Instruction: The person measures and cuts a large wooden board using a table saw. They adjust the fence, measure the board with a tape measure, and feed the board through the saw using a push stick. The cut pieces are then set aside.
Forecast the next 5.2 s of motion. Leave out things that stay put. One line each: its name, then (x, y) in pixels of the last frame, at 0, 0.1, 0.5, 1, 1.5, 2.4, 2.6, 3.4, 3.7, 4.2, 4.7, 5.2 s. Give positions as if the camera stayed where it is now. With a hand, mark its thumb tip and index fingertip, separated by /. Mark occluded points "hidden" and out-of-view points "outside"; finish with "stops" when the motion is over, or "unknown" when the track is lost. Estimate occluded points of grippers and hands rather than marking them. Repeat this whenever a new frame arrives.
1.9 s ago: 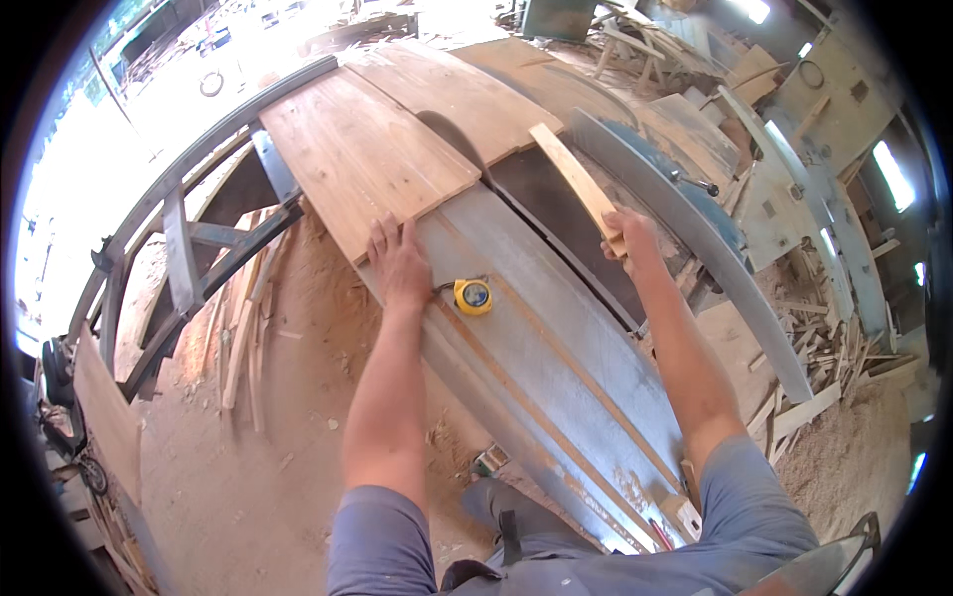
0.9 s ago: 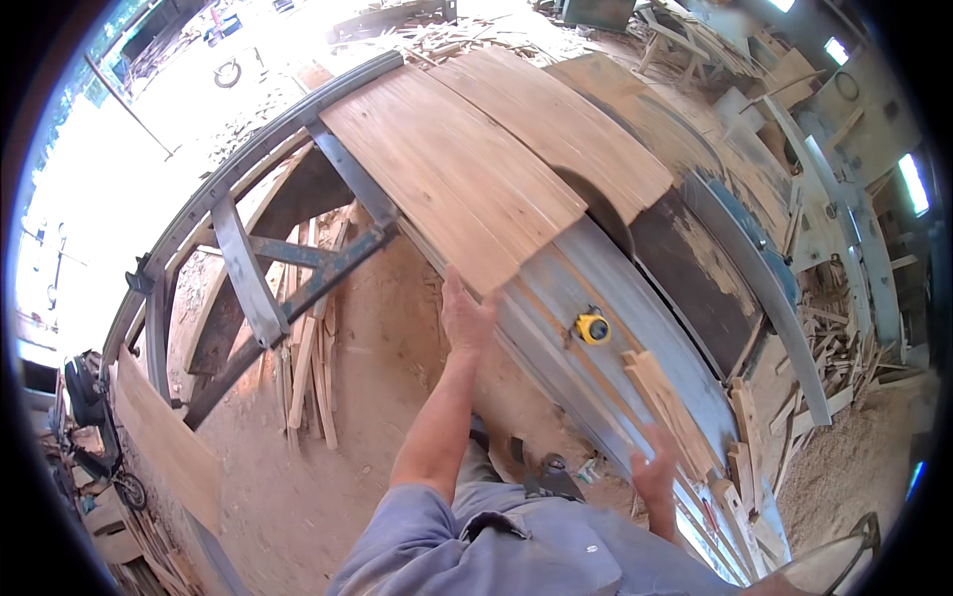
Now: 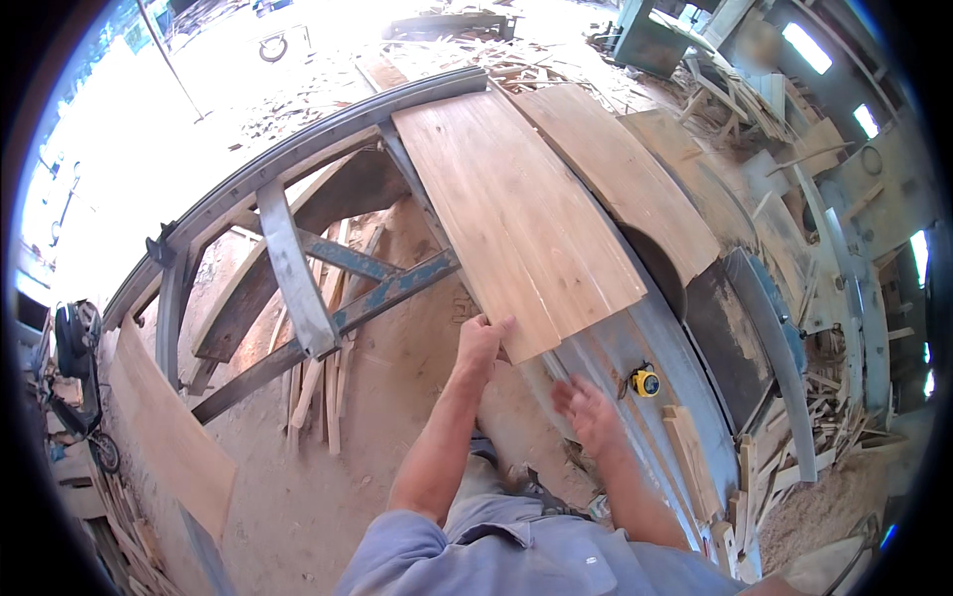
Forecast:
wide glued wooden panel: (514, 216) (516, 233) (517, 396) (477, 460) outside hidden hidden hidden hidden hidden hidden hidden
left hand: (512, 317)/(511, 321) (493, 327)/(495, 329) (530, 494)/(529, 486) (486, 532)/(494, 505) outside outside outside outside outside outside outside outside
right hand: (578, 400)/(570, 377) (611, 379)/(588, 353) (664, 416)/(633, 393) (602, 382)/(573, 377) (437, 524)/(438, 521) outside outside outside outside outside outside outside

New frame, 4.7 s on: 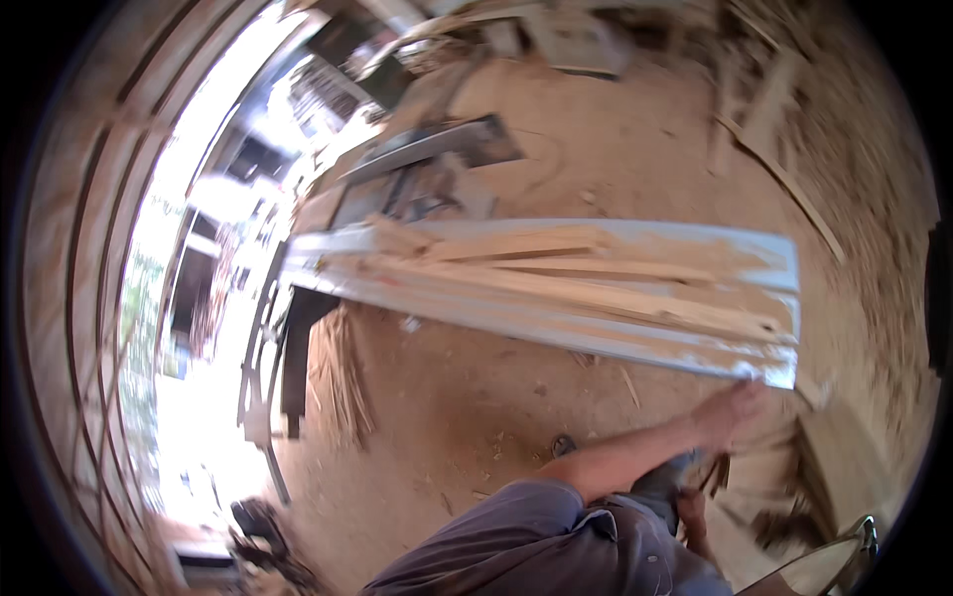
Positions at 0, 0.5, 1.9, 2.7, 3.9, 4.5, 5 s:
wooden panel with dark knot: hidden (320, 219) (320, 219) (320, 219) (336, 221) (283, 238) (267, 314)
left hand: (735, 430)/(762, 410) (426, 429)/(425, 423) (347, 427)/(350, 430) (294, 323)/(297, 322) (309, 230)/(313, 234) (261, 261)/(263, 264) (265, 359)/(268, 366)
right hand: (677, 495)/(678, 494) (558, 418)/(556, 407) (326, 347)/(324, 345) (297, 297)/(300, 294) (309, 239)/(318, 240) (297, 243)/(298, 240) (276, 295)/(277, 294)

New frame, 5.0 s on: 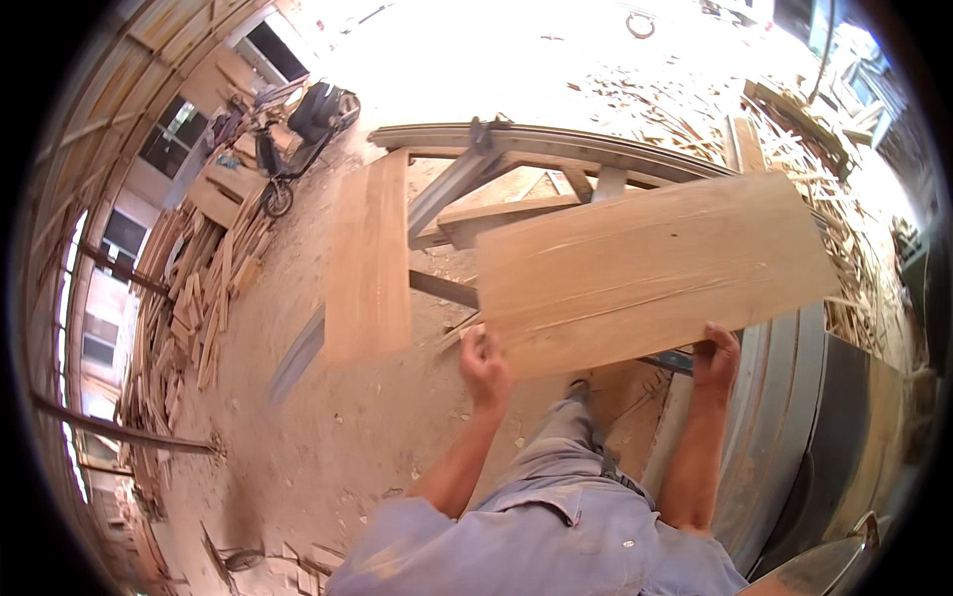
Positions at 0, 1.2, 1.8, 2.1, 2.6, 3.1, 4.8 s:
wooden panel with dark knot: (655, 268) (370, 247) stops
yellow tape measure: (698, 572) (698, 572) (691, 540) (480, 499) (380, 423) (369, 428) (384, 373)
left hand: (495, 335)/(481, 329) (437, 400)/(444, 402) (447, 463)/(457, 444) (468, 481)/(481, 474) (367, 411)/(386, 406) (338, 381)/(360, 374) unknown
right hand: (711, 327)/(714, 309) (626, 514)/(648, 508) (679, 544)/(697, 534) (465, 506)/(498, 475) (379, 438)/(400, 407) (385, 458)/(401, 437) (390, 354)/(398, 354)

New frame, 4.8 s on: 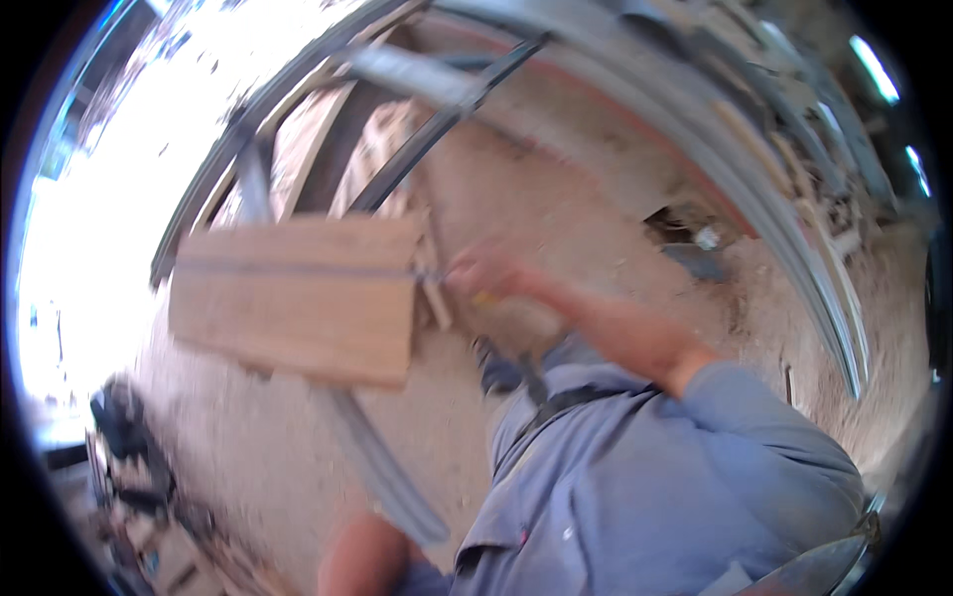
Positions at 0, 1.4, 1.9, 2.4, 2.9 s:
yellow tape measure: (482, 292) (766, 321) (802, 268) (787, 331) (808, 328)
long wooden offcut: (802, 177) (802, 177) (802, 177) (805, 198) (848, 284)
right hand: (458, 280)/(456, 279) (767, 322)/(761, 320) (795, 274)/(789, 274) (772, 330)/(767, 330) (795, 325)/(790, 324)

